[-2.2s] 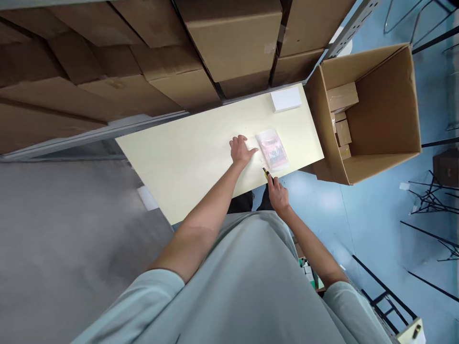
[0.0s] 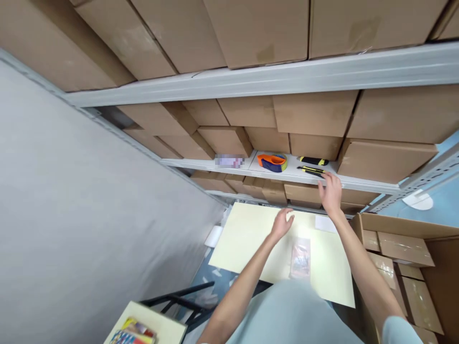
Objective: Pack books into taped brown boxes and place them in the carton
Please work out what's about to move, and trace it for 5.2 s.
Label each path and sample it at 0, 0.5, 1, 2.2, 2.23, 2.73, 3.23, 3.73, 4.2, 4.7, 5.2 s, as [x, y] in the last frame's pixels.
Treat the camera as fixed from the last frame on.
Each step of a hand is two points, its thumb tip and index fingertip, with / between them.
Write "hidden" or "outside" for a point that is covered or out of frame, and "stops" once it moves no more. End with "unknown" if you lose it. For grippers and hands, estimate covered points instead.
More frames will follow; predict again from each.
pink book in translucent wrap: [301, 258] [299, 256] [300, 247] [217, 234] [217, 233] [219, 232] [223, 233] [230, 234] [236, 221] [236, 219] [239, 218]
left hand: [292, 217]/[293, 213] [298, 260]/[294, 256] [290, 244]/[292, 249] [217, 238]/[222, 241] [218, 237]/[222, 240] [221, 237]/[222, 240] [224, 238]/[226, 242] [222, 238]/[225, 233] [229, 225]/[231, 218] [231, 225]/[231, 220] [221, 239]/[222, 238]
right hand: [318, 183]/[318, 178] [303, 257]/[306, 264] [303, 249]/[303, 251] [215, 240]/[225, 236] [213, 243]/[222, 239] [224, 244]/[226, 250] [225, 245]/[226, 245] [228, 240]/[235, 242] [237, 224]/[239, 227] [236, 225]/[241, 225] [241, 241]/[249, 237]

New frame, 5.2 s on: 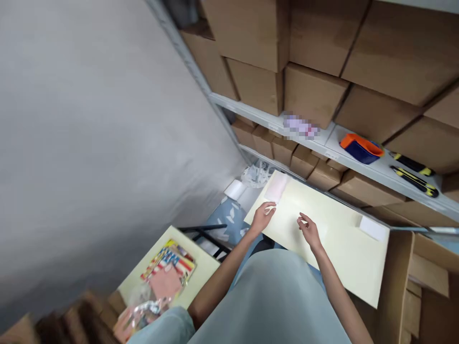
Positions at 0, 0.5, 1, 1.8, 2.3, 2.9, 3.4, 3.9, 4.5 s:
small brown cardboard box: hidden outside outside outside outside [249, 236] [322, 232] [321, 230] [325, 230]
left hand: [275, 208]/[275, 207] [241, 267]/[241, 267] outside outside outside [184, 301]/[196, 280] [294, 223]/[291, 219] [298, 212]/[293, 201] [309, 211]/[308, 204]
right hand: [297, 219]/[297, 214] [264, 258]/[261, 248] outside/[183, 317] unknown

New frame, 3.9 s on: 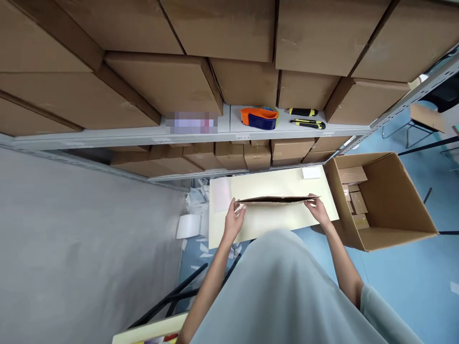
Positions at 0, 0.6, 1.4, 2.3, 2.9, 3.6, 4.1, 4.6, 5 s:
left hand: [245, 204]/[238, 197] [251, 197]/[248, 191] [246, 195]/[244, 196] [260, 208]/[254, 203] [272, 217]/[268, 207] [266, 202]/[263, 194] [264, 198]/[260, 195] [264, 195]/[260, 192] [263, 192]/[260, 188]
right hand: [303, 200]/[307, 194] [303, 199]/[310, 192] [308, 195]/[303, 184] [306, 185]/[304, 182] [300, 176]/[300, 179] [306, 197]/[305, 194] [305, 191]/[303, 189] [303, 189]/[301, 187] [300, 186]/[298, 184]

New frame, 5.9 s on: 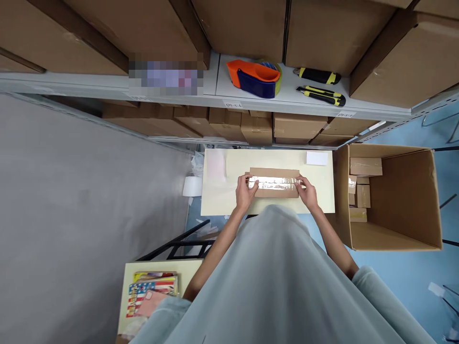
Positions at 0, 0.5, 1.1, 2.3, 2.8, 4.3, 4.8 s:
orange and blue tape dispenser: [255, 78] [255, 78] [255, 78] [246, 79] [260, 116] [266, 197] [265, 202]
left hand: [257, 181]/[252, 177] [257, 183]/[252, 180] [256, 182]/[252, 179] [248, 96]/[252, 86] [256, 141]/[256, 134] [246, 194]/[250, 190] [245, 195]/[247, 196]
right hand: [296, 183]/[295, 180] [294, 183]/[293, 180] [295, 183]/[294, 179] [254, 90]/[255, 82] [258, 130]/[263, 129] unknown

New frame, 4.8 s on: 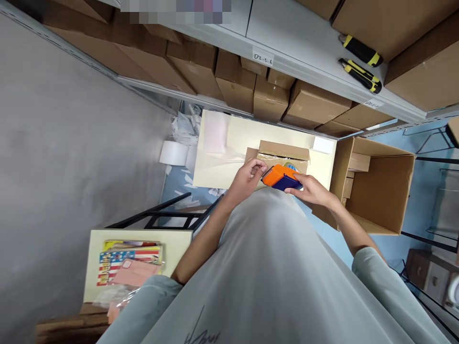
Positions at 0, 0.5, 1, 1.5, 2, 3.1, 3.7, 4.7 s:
orange and blue tape dispenser: [281, 178] [280, 179] [296, 160] [291, 157] [291, 165] [299, 166] [343, 166] [323, 170]
left hand: [268, 167]/[266, 169] [260, 165]/[258, 168] [244, 149]/[244, 152] [246, 152]/[246, 153] unknown
right hand: [282, 191]/[291, 189] [282, 191]/[286, 190] [297, 170]/[305, 173] [291, 167]/[300, 167] [289, 174]/[298, 175] [294, 173]/[298, 177] [343, 172]/[342, 175] [309, 178]/[308, 175]

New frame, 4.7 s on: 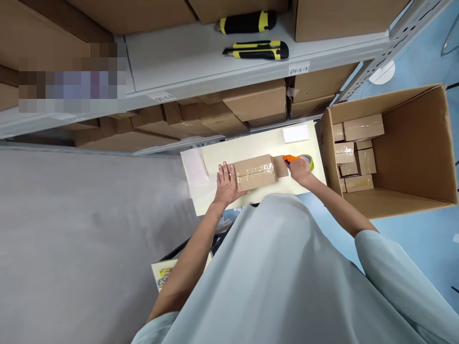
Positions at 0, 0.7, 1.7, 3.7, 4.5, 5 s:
small brown cardboard box: [254, 173] [222, 183] [222, 183] [235, 178] [245, 174] [241, 172]
orange and blue tape dispenser: [298, 162] [237, 132] [165, 56] [165, 51] stops
left hand: [253, 191]/[232, 164] [232, 180]/[230, 153] [184, 139]/[188, 141] [170, 191]/[194, 169] [214, 180]/[225, 178] [203, 172]/[218, 172]
right hand: [284, 177]/[287, 172] [235, 154]/[243, 141] [170, 67]/[166, 38] unknown

